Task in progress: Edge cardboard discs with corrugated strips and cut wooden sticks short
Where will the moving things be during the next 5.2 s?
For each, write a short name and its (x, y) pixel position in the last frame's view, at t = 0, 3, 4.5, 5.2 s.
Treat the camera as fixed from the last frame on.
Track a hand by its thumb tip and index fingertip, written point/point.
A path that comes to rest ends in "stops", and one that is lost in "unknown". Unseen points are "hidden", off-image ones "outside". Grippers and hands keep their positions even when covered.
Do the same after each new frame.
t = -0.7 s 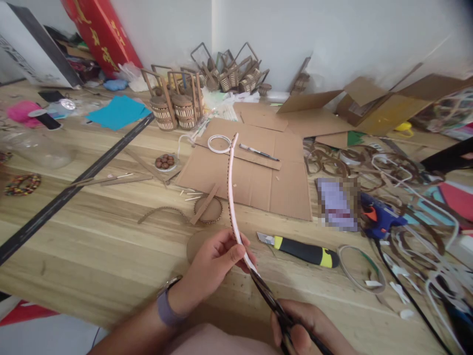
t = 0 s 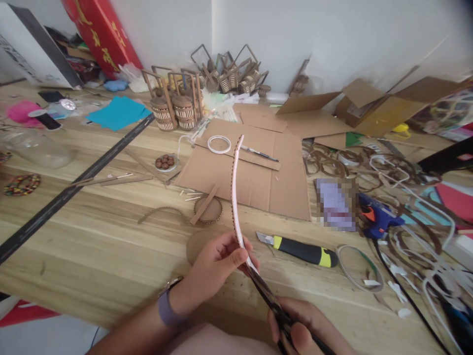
corrugated cardboard strip: (236, 215) (236, 224) (235, 243) (238, 246)
black-handled scissors: (281, 316) hidden (300, 291) (309, 303)
left hand: (253, 250)/(251, 251) (250, 247)/(249, 252) (245, 235)/(238, 246) (250, 241)/(244, 251)

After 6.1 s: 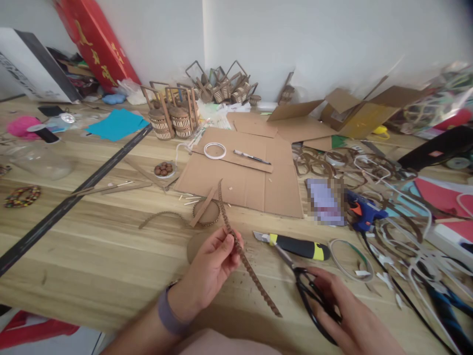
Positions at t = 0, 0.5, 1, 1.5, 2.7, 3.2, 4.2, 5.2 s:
corrugated cardboard strip: (239, 250) (232, 234) (229, 236) (229, 239) (209, 263) (223, 293) (283, 278) (302, 291)
black-handled scissors: (306, 286) (291, 298) (284, 299) (284, 302) (350, 299) (346, 293) stops
white tape backing strip: hidden (261, 262) (258, 261) (256, 261) (209, 261) (223, 292) (283, 278) (315, 296)
left hand: (239, 235)/(237, 240) (245, 250)/(247, 256) (246, 253)/(246, 253) (245, 254)/(244, 257) (237, 267)/(242, 277) (250, 283)/(263, 299) (235, 260)/(228, 287) (245, 266)/(245, 279)
right hand: (315, 300)/(302, 274) (276, 331)/(274, 273) (264, 327)/(269, 274) (268, 316)/(272, 289) (342, 298)/(332, 273) (290, 296)/(282, 264) (317, 297)/(309, 271) (253, 271)/(242, 267)

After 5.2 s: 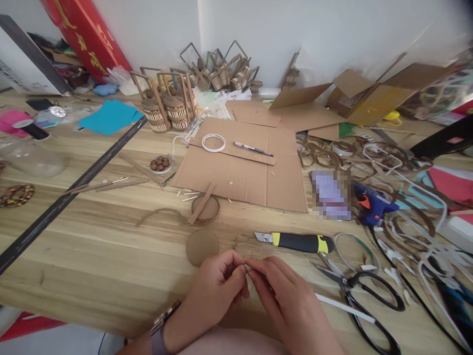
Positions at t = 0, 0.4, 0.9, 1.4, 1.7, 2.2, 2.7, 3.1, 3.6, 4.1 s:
corrugated cardboard strip: (307, 293) (309, 296) (309, 298) (309, 297) (312, 303) (311, 294) (312, 296) (310, 300) (311, 296) (279, 260)
white tape backing strip: (321, 299) (324, 303) (331, 310) (337, 310) (339, 319) (328, 300) (325, 301) (330, 305) (328, 301) (312, 251)
left hand: (246, 265)/(246, 278) (250, 267)/(247, 275) (245, 271)/(248, 285) (242, 276)/(250, 288) (241, 281)/(250, 292) (243, 277)/(251, 288) (244, 277)/(248, 292) (251, 286)/(256, 286) (254, 278)/(250, 276) (218, 267)/(213, 265)
right hand: (254, 272)/(243, 268) (257, 272)/(250, 273) (257, 272)/(250, 271) (261, 272)/(251, 275) (261, 275)/(250, 280) (258, 277)/(247, 276) (259, 277)/(248, 275) (263, 278)/(254, 282) (271, 266)/(266, 280) (346, 255)/(337, 256)

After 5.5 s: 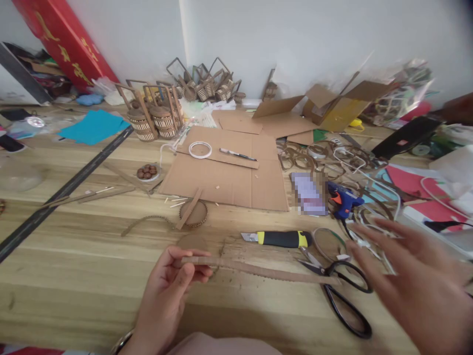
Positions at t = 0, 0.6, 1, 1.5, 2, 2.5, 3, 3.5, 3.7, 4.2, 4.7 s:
corrugated cardboard strip: (255, 270) (259, 300) (292, 287) (313, 263) (258, 243) (254, 253) (254, 256) (253, 255) (253, 255) (253, 256) (259, 262)
round cardboard disc: (191, 246) (191, 246) (191, 246) (191, 246) (186, 254) (216, 250) (218, 251) (218, 250) (218, 251) stops
black and yellow utility knife: (279, 239) (279, 239) (279, 239) (288, 228) stops
thin cardboard offcut: (224, 245) (224, 245) (236, 234) (250, 221) (244, 225) stops
left hand: (193, 261)/(187, 261) (198, 311)/(204, 278) (249, 325)/(264, 281) (241, 243)/(247, 224) (193, 251)/(190, 247) (223, 248)/(235, 245) (223, 250)/(235, 247) (223, 249)/(234, 245) (224, 250)/(235, 246) (224, 249)/(236, 247) (227, 249)/(236, 248)
right hand: (356, 247)/(353, 228) (275, 307)/(272, 322) (302, 306)/(296, 307) (325, 286)/(321, 282) (269, 242)/(269, 249) (254, 247)/(255, 253) (253, 249)/(252, 253) (254, 249)/(253, 253) (255, 249)/(253, 254) (255, 247)/(253, 254) (236, 253)/(232, 237)

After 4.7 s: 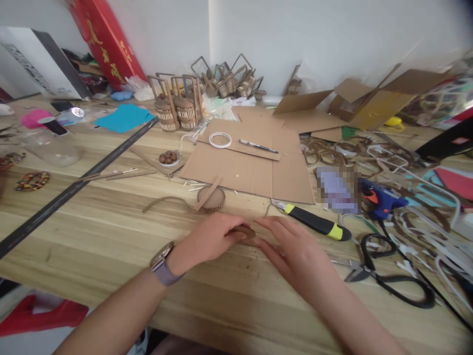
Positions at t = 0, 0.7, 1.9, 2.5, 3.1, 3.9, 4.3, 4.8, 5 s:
corrugated cardboard strip: (285, 248) (275, 249) (268, 246) (270, 249) (282, 235) (293, 214) (284, 216) (264, 223) (264, 225)
round cardboard disc: (243, 233) (233, 230) (230, 228) (245, 217) (233, 196) (232, 196) (236, 200) (240, 207) (241, 211)
left hand: (247, 234)/(256, 234) (219, 236)/(219, 236) (226, 235)/(225, 234) (232, 225)/(232, 208) (244, 199)/(242, 195) (239, 205)/(236, 207) (242, 209)/(238, 213) (247, 216)/(247, 216) (248, 218)/(248, 218)
right hand: (258, 236)/(253, 221) (251, 231)/(246, 227) (252, 230)/(245, 228) (262, 224)/(257, 219) (259, 250)/(251, 250) (266, 218)/(264, 219) (267, 218)/(265, 219) (264, 217)/(264, 222) (263, 219)/(263, 223)

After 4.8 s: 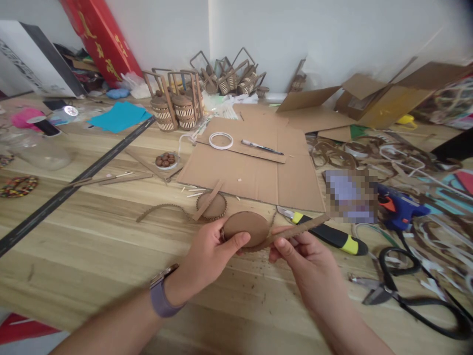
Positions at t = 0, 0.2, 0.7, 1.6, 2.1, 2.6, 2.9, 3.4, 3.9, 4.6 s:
corrugated cardboard strip: (272, 240) (271, 241) (269, 246) (257, 250) (251, 259) (248, 264) (242, 267) (249, 275) (251, 280) (249, 266)
round cardboard disc: (245, 230) (247, 233) (247, 237) (243, 237) (246, 242) (246, 247) (243, 251) (247, 262) (251, 271) (250, 272)
left hand: (253, 231)/(251, 229) (254, 234)/(252, 232) (252, 242)/(258, 232) (252, 237)/(252, 227) (255, 244)/(255, 236) (251, 248)/(249, 240) (251, 238)/(248, 237) (258, 254)/(257, 258) (269, 266)/(269, 263) (263, 271)/(252, 275)
right hand: (273, 234)/(271, 236) (271, 236)/(270, 238) (265, 244)/(266, 255) (276, 237)/(272, 234) (271, 241)/(268, 240) (263, 247)/(273, 264) (258, 255)/(258, 263) (279, 246)/(273, 243) (262, 259)/(254, 254) (263, 266)/(253, 262)

